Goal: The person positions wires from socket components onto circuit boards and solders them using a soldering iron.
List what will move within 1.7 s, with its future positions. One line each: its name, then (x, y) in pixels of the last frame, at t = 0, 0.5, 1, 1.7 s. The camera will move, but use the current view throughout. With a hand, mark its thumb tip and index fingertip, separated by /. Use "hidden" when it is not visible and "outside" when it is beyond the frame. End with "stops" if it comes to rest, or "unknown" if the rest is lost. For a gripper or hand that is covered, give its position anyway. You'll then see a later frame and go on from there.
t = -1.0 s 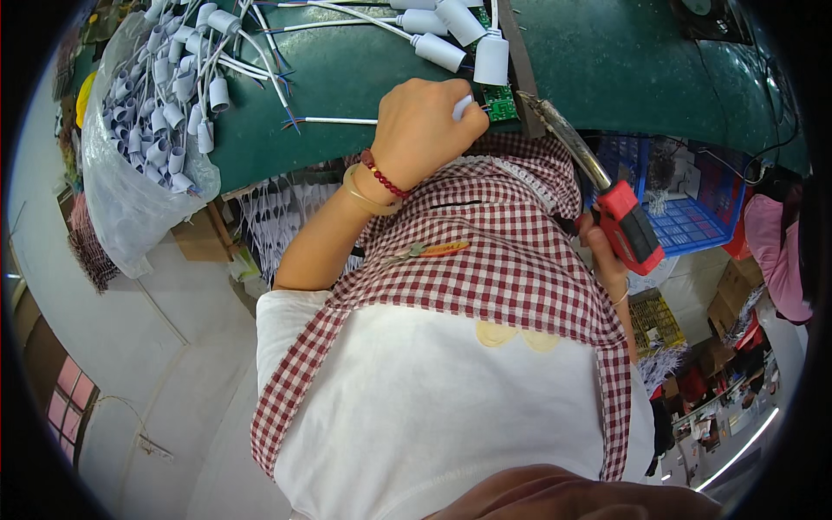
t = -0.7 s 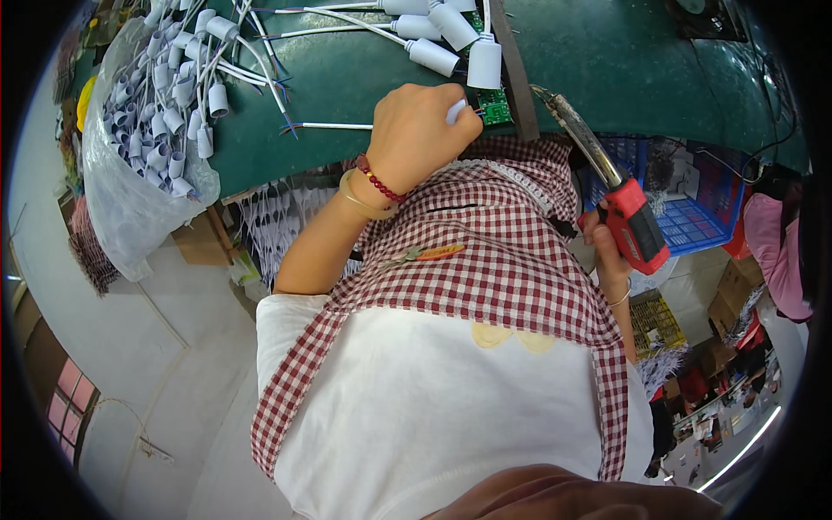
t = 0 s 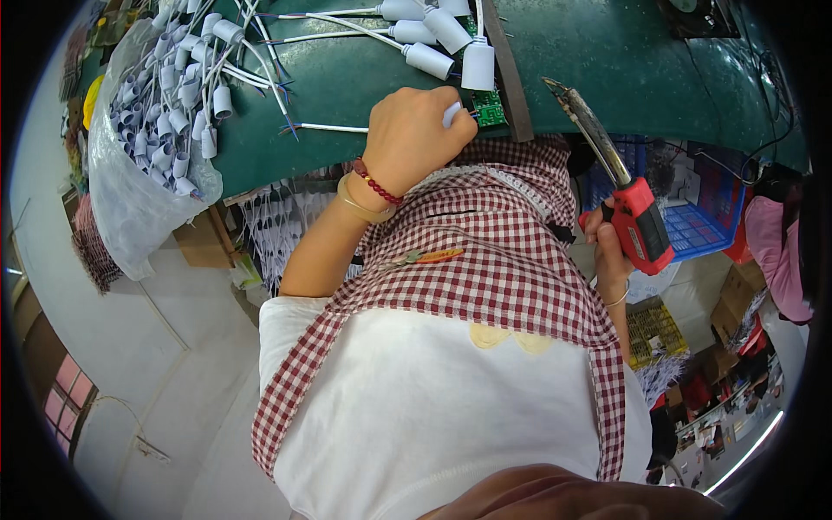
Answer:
red and black soldering iron: (627, 195) (662, 190) (703, 213) (716, 192)
long dark flat bar: (508, 73) (497, 54) (478, 7) (556, 18)
white socket with wire: (450, 116) (419, 113) (419, 113) hidden
left hand: (463, 114)/(445, 118) (496, 143)/(520, 113) (529, 79)/(531, 69) (455, 29)/(442, 20)
right hand: (601, 227)/(607, 194) (633, 215)/(639, 189) (671, 225)/(680, 205) (682, 205)/(692, 186)

